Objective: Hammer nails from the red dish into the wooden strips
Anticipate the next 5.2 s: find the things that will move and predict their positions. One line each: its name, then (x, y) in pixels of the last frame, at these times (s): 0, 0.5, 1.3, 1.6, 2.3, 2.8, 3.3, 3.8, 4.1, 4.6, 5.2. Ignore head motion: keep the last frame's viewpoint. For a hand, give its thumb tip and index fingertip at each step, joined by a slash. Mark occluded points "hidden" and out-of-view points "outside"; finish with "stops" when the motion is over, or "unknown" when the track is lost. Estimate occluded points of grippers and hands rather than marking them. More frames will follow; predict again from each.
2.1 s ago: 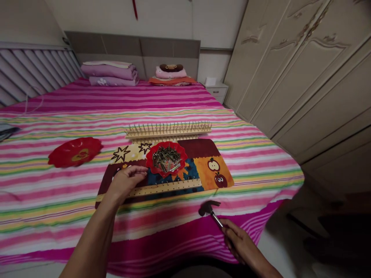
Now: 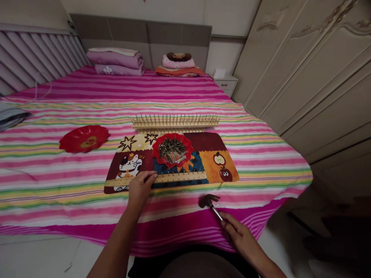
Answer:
claw hammer: (217, 214) (170, 175) (213, 224) (217, 221) (217, 216) (217, 216) (218, 216) (218, 217) (218, 217) (213, 205) (205, 188)
wooden strip with holes: (158, 178) (158, 178) (161, 178) (184, 175) stops
metal nail: hidden hidden hidden hidden hidden (179, 153) (183, 166) (182, 169) (183, 169) stops
left hand: (156, 175)/(156, 175) (157, 176)/(157, 178) (158, 181)/(158, 175) (179, 179)/(180, 173) (179, 157)/(178, 160) (181, 155)/(180, 153) (186, 168)/(182, 167) (185, 170)/(182, 171) (184, 170)/(181, 170) (184, 173)/(183, 174) (183, 173)/(183, 174)
right hand: (220, 220)/(214, 213) (177, 183)/(169, 176) (220, 233)/(210, 225) (224, 228)/(214, 220) (223, 222)/(215, 221) (222, 222)/(215, 220) (223, 222)/(216, 220) (222, 223)/(215, 220) (222, 223)/(215, 221) (220, 213)/(211, 206) (214, 198)/(205, 189)

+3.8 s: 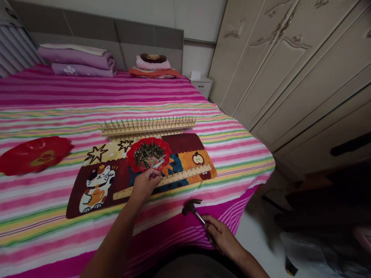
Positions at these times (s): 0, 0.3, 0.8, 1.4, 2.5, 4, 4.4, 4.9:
claw hammer: (200, 218) (200, 218) (193, 208) (182, 193) (202, 212) (196, 209) (171, 180) (195, 210)
metal nail: hidden hidden hidden hidden (154, 161) (156, 178) (158, 180) (153, 176)
left hand: (163, 176)/(160, 177) (162, 176)/(160, 177) (162, 179)/(162, 181) (162, 180)/(163, 180) (154, 163)/(153, 163) (156, 180)/(158, 180) (156, 180)/(159, 182) (152, 176)/(154, 173)
right hand: (204, 222)/(198, 221) (204, 223)/(198, 222) (199, 215)/(192, 209) (191, 202)/(183, 193) (206, 217)/(200, 215) (201, 216)/(195, 210) (178, 188)/(171, 180) (201, 216)/(194, 212)

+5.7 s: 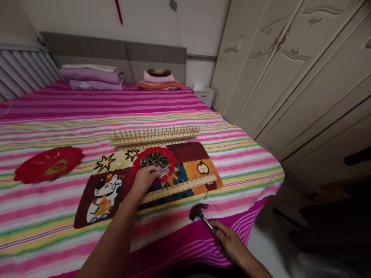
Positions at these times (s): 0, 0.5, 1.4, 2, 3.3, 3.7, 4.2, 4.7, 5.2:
claw hammer: (207, 222) (207, 223) (172, 191) (205, 225) (208, 226) stops
metal nail: (161, 171) (154, 190) (158, 191) hidden hidden hidden hidden hidden hidden
metal nail: hidden hidden hidden hidden (147, 183) (141, 197) (143, 199) (145, 200) (147, 202)
left hand: (160, 172)/(160, 173) (154, 190)/(153, 190) (157, 192)/(158, 193) (152, 185)/(154, 183) (146, 186)/(148, 181) (141, 198)/(140, 196) (154, 227)/(159, 227) (159, 228)/(162, 228) (148, 204)/(146, 204)
right hand: (212, 227)/(206, 227) (212, 229)/(206, 228) (180, 198)/(171, 191) (210, 230)/(204, 229) (213, 229)/(207, 228) stops

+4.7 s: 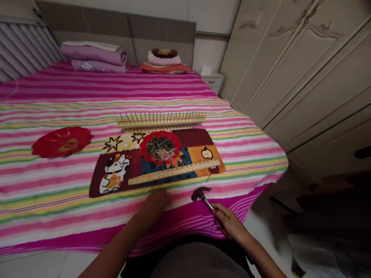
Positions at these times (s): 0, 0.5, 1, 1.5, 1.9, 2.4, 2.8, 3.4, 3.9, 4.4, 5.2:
claw hammer: (209, 205) (209, 204) (208, 204) (204, 205) (175, 171) (194, 196) (209, 202) (208, 202) (208, 202) (208, 203) (163, 174)
metal nail: (152, 178) (154, 179) (155, 171) (158, 172) (158, 171) (159, 172) hidden hidden hidden hidden hidden
metal nail: hidden hidden hidden hidden hidden hidden hidden hidden (148, 166) (153, 172) (153, 174)
left hand: (164, 202)/(167, 203) (155, 180)/(153, 181) (158, 169)/(154, 169) (158, 171)/(158, 171) (159, 171)/(159, 171) (158, 172)/(159, 171) (162, 155)/(163, 155) (170, 150)/(170, 152) (150, 166)/(148, 166) (153, 171)/(152, 172) (153, 174)/(153, 178)
right hand: (213, 208)/(208, 206) (213, 208)/(208, 206) (213, 208)/(208, 206) (207, 210)/(202, 205) (182, 179)/(175, 171) (201, 202)/(193, 198) (213, 207)/(207, 206) (213, 205)/(207, 206) (212, 207)/(207, 206) (212, 208)/(206, 206) (170, 181)/(163, 174)

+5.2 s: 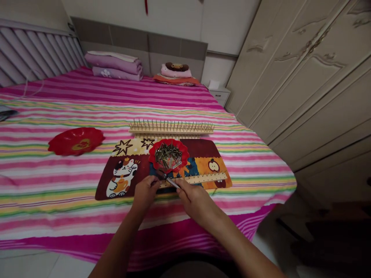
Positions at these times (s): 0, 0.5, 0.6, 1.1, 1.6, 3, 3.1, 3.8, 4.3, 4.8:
claw hammer: (173, 183) (212, 219) (212, 218) (212, 217) (211, 218) (171, 189) (182, 199) (212, 216) stops
metal nail: hidden hidden hidden hidden hidden hidden hidden hidden (172, 160) (147, 178)
left hand: (161, 181)/(160, 185) (164, 166)/(165, 166) (171, 161)/(171, 162) (174, 156)/(174, 158) (157, 178)/(153, 178) (154, 183)/(155, 184) (155, 183)/(155, 183) (168, 160)/(167, 162) (169, 160)/(168, 162) (148, 178)/(146, 178)
right hand: (180, 190)/(173, 183) (217, 223)/(209, 220) (218, 223)/(211, 222) (217, 222)/(211, 222) (216, 223)/(210, 220) (179, 196)/(171, 190) (191, 206)/(182, 200) (217, 220)/(209, 218) stops

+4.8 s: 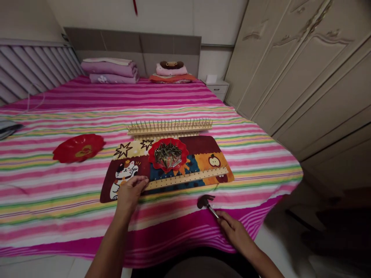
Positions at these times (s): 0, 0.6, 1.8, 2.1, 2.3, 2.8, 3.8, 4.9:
claw hammer: (213, 212) (208, 215) (216, 215) (215, 214) (215, 214) (215, 215) (215, 215) (196, 212)
metal nail: hidden hidden hidden hidden hidden (147, 173) (138, 183) (146, 184)
left hand: (148, 179)/(147, 179) (151, 182)/(150, 183) (159, 167)/(159, 167) (170, 161)/(170, 166) (169, 161)/(169, 164) (149, 174)/(146, 171) (140, 183)/(138, 181) (145, 184)/(145, 185)
right hand: (219, 217)/(213, 215) (213, 221)/(206, 216) (220, 219)/(214, 217) (219, 218)/(215, 220) (220, 218)/(215, 219) (219, 219)/(213, 216) (219, 218)/(213, 217) (202, 219)/(195, 213)

